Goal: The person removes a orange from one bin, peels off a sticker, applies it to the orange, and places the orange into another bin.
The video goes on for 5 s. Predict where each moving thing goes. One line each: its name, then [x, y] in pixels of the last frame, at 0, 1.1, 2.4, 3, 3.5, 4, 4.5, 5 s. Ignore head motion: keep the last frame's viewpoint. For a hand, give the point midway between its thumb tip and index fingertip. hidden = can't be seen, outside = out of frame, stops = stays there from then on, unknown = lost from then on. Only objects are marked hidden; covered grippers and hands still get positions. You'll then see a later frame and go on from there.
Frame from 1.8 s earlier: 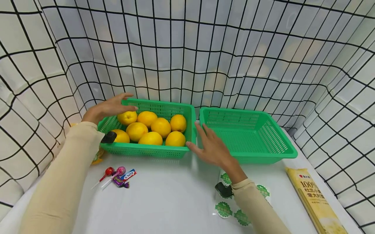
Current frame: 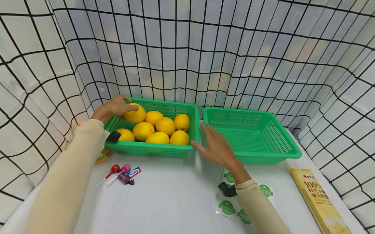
orange: [135, 113] [190, 188] [189, 183] stops
round green and white sticker: [230, 177] [230, 177] [228, 174] [192, 181] [192, 179] [192, 178] [190, 177] [189, 178]
left hand: [129, 105] [179, 178] [180, 177] [180, 176] stops
right hand: [189, 131] [223, 173] [222, 172] [189, 178] [187, 176] [185, 178] [189, 178] [187, 175]

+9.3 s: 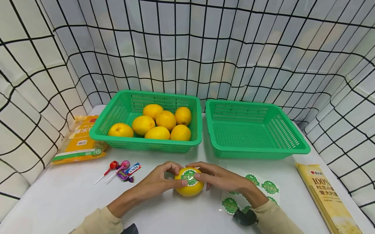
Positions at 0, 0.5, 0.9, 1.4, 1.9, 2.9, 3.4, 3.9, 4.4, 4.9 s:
orange: [189, 182] [190, 183] [190, 183] [190, 183] [190, 183] [240, 153] [239, 123] [222, 120] stops
round green and white sticker: [189, 177] [191, 179] [192, 180] [191, 179] [191, 179] [251, 149] [243, 118] [223, 115] stops
left hand: [175, 178] [175, 178] [176, 179] [176, 179] [174, 179] [215, 117] [208, 120] stops
right hand: [184, 170] [184, 170] [183, 170] [184, 170] [178, 182] [231, 152] [229, 121] [212, 118] stops

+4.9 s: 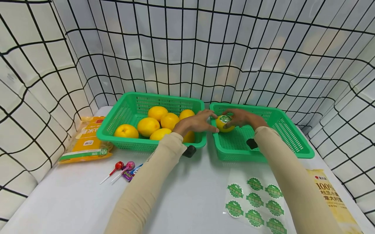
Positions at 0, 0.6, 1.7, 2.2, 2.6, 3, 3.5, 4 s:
left hand: [211, 124] [211, 125] [185, 119] [165, 118] [143, 112] [137, 117] [140, 114] [136, 123]
right hand: [216, 121] [216, 120] [217, 120] [200, 133] [197, 134] stops

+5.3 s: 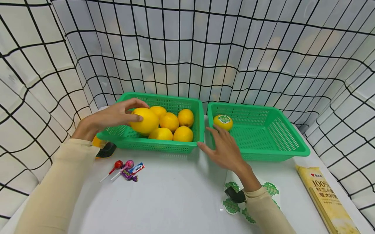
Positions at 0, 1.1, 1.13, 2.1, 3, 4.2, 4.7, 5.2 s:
orange: [144, 121] [187, 177] [186, 176] [188, 175] stops
round green and white sticker: [231, 187] [231, 187] [231, 187] [231, 187] [235, 185] [235, 184] [234, 184] [214, 171]
left hand: [139, 114] [181, 173] stops
right hand: [196, 135] [202, 134] [202, 134] [224, 185] [227, 179] [227, 178] [227, 178] [210, 165]

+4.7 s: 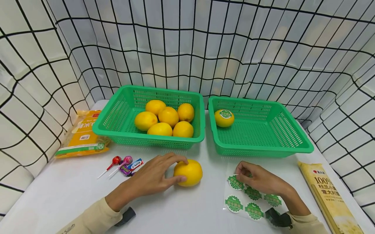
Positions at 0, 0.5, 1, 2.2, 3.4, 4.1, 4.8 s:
round green and white sticker: [236, 182] [215, 169] [195, 170] [194, 167] [189, 164] stops
right hand: [228, 175] [210, 163] [189, 164] [186, 168] [186, 163] stops

